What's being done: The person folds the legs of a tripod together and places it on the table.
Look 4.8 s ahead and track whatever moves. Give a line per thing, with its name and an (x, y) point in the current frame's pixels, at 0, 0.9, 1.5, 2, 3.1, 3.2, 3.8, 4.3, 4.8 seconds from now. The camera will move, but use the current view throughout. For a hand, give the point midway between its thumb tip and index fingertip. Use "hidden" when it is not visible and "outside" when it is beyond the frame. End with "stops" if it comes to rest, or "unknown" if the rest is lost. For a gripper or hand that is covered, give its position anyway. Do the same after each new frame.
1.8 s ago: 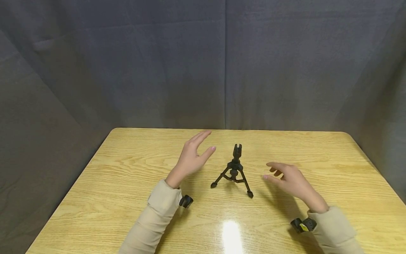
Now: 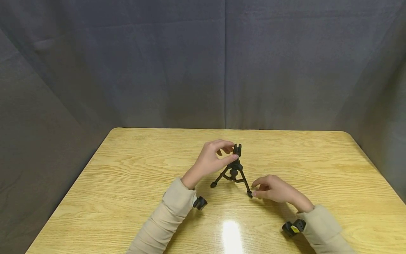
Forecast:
small black tripod: (235, 167) (236, 167) (235, 166) (234, 165) (231, 163) (231, 163) (230, 162) stops
left hand: (236, 150) (239, 148) (238, 147) (238, 146) (234, 144) (234, 144) (232, 142) (232, 141) (227, 139)
right hand: (249, 187) (246, 190) (248, 189) (247, 188) (243, 187) (243, 187) (242, 185) (242, 185) (240, 177)

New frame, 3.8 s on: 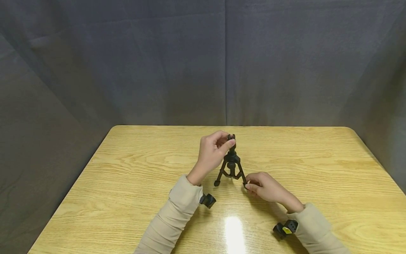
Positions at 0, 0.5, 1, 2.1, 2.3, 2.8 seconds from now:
left hand: (233, 140) (233, 138) (228, 137) (222, 134) (219, 133) (214, 139)
right hand: (243, 182) (243, 183) (242, 175) (244, 169) (247, 170) (255, 167)

